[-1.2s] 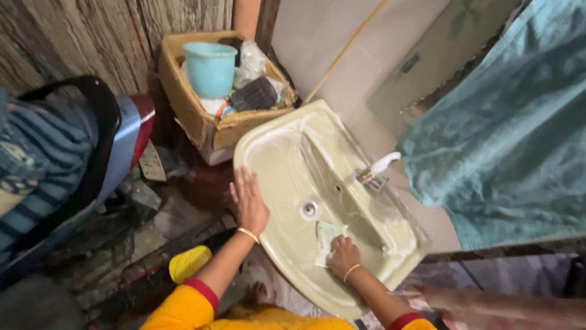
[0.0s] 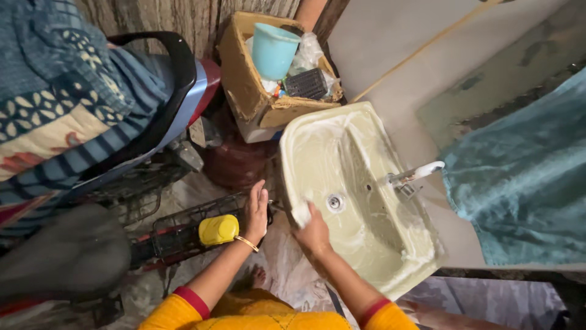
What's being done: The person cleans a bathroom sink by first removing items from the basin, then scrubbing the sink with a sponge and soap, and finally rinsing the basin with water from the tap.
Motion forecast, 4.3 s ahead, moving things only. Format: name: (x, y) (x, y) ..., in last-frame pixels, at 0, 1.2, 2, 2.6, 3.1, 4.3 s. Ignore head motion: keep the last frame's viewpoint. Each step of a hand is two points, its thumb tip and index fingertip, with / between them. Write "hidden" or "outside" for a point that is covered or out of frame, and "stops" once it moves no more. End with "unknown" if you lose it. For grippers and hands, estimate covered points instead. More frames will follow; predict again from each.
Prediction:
soapy pale green scrub pad: (301, 215) (395, 285) (387, 316) (411, 310) (444, 284) (395, 306)
left hand: (263, 191)/(262, 181) (310, 266)/(311, 249) (374, 304)/(367, 288) outside/(374, 316) (392, 320)/(403, 287) (345, 317)/(355, 298)
right hand: (292, 228)/(307, 198) (393, 305)/(388, 273) (372, 329)/(386, 311) (381, 316)/(406, 309) (426, 277)/(449, 281) (374, 329)/(387, 313)

